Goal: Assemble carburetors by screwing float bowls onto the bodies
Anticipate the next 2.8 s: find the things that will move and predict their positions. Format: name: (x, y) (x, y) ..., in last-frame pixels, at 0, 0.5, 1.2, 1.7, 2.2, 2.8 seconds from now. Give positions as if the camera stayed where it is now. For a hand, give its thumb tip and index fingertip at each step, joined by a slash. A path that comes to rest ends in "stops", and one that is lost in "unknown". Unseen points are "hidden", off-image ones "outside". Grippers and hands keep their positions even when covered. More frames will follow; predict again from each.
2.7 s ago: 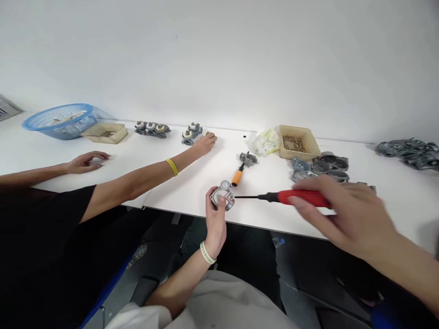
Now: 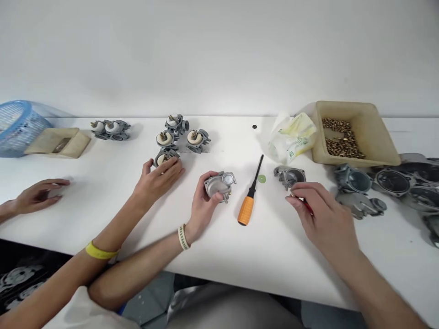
red-handled screwdriver: (307, 207) hidden hidden hidden hidden (234, 244)
carburetor with float bowl fitted: (219, 186) (244, 189) (247, 218) (252, 215) (250, 216) (248, 204)
small brass screw: (291, 193) (268, 190) hidden hidden hidden (245, 191)
left hand: (216, 186)/(214, 172) (179, 175)/(178, 167) (253, 241)/(253, 205) (257, 245)/(256, 200) (258, 242)/(257, 201) (148, 203)/(164, 201)
right hand: (290, 197)/(292, 196) (271, 195)/(277, 197) (237, 215)/(262, 220) (238, 216)/(265, 221) (239, 204)/(260, 210) unknown

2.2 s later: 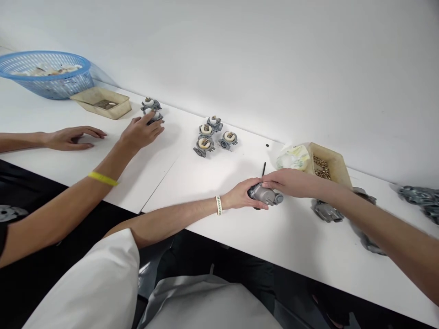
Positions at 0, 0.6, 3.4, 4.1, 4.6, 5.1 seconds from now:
red-handled screwdriver: hidden (299, 163) (293, 163) (293, 166) (289, 165) (288, 167)
carburetor with float bowl fitted: (265, 195) (264, 188) (255, 178) (264, 182) (259, 179) (257, 176)
left hand: (271, 209)/(270, 187) (187, 169)/(196, 172) (112, 177)/(133, 170) (261, 180)/(258, 173) (263, 185)/(253, 170) (260, 183)/(251, 168)
right hand: (262, 182)/(273, 191) (321, 153)/(318, 152) (306, 152)/(313, 160) (306, 150)/(307, 160) (298, 156)/(310, 168) (295, 171)/(299, 168)

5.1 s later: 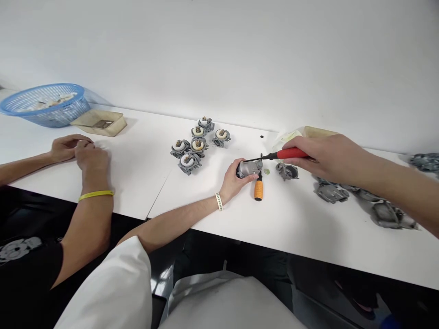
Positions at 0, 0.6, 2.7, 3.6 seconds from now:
red-handled screwdriver: (278, 154) (279, 160) (322, 165) (323, 167)
carburetor with float bowl fitted: (249, 168) (245, 169) (247, 129) (246, 132)
grey metal float bowl: (287, 171) (287, 171) (287, 171) (272, 182)
left hand: (257, 175)/(246, 162) (258, 174)/(243, 157) (265, 145)/(263, 136) (277, 190)/(278, 169)
right hand: (282, 156)/(290, 153) (287, 163)/(286, 162) (338, 175)/(337, 167) (322, 178)/(322, 171)

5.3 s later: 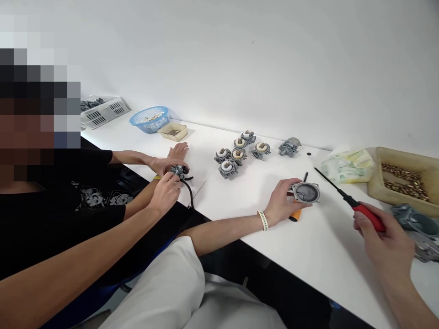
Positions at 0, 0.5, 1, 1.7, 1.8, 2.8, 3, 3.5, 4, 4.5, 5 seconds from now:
red-handled screwdriver: (353, 204) (348, 203) (344, 202) (356, 203) (359, 204) (311, 171) (309, 181) (275, 146) (298, 183) (323, 203) (362, 214)
grey metal float bowl: (306, 192) (303, 190) (293, 184) (284, 176) (284, 176) (270, 168) (272, 167) (262, 163) (270, 162) (311, 169) (330, 197)
left hand: (314, 206)/(302, 182) (314, 207)/(295, 184) (301, 196)/(291, 174) (294, 188)/(281, 173) (294, 187)/(281, 174) (282, 174)/(269, 165) (283, 174)/(269, 165) (275, 166)/(260, 161) (272, 164)/(271, 160) (272, 162)/(258, 144) (149, 142)/(158, 138)

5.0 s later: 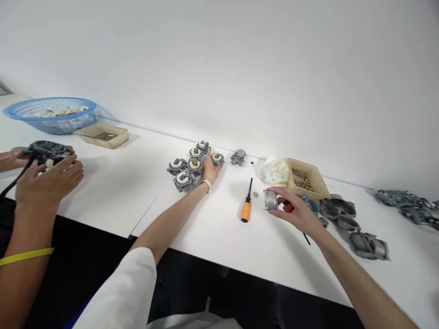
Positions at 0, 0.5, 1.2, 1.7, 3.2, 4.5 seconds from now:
red-handled screwdriver: (290, 209) (285, 208) (303, 253) (288, 245) hidden (294, 183)
grey metal float bowl: (272, 199) (267, 202) (241, 209) (236, 211) (235, 206) (233, 202)
carburetor body with white float: (217, 159) (235, 196) (234, 213) (233, 216) (236, 213) (233, 209)
beige tub of brass screws: (306, 179) (306, 179) (306, 179) (306, 179) hidden (290, 229)
crumpled white and yellow plastic bag: (274, 172) (274, 172) (274, 172) (274, 172) (274, 172) (261, 169)
left hand: (57, 153)/(77, 147) (238, 207)/(238, 185) (235, 222)/(237, 200) (238, 220)/(239, 200) (238, 218)/(239, 197) (237, 213)/(236, 194)
right hand: (270, 210)/(267, 191) (266, 212)/(267, 194) (240, 213)/(253, 209) (225, 219)/(245, 209) unknown

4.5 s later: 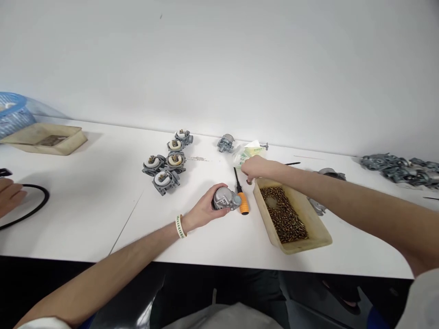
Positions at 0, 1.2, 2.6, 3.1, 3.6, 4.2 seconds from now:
red-handled screwdriver: (288, 164) hidden hidden hidden (423, 233) (404, 249)
dark grey metal float bowl: (362, 219) (362, 219) (362, 219) (362, 219) (427, 180) hidden
right hand: (248, 179)/(251, 175) (298, 160)/(303, 158) (390, 192)/(395, 192) (395, 202)/(402, 201) (378, 191)/(381, 194) (370, 207)/(366, 218)

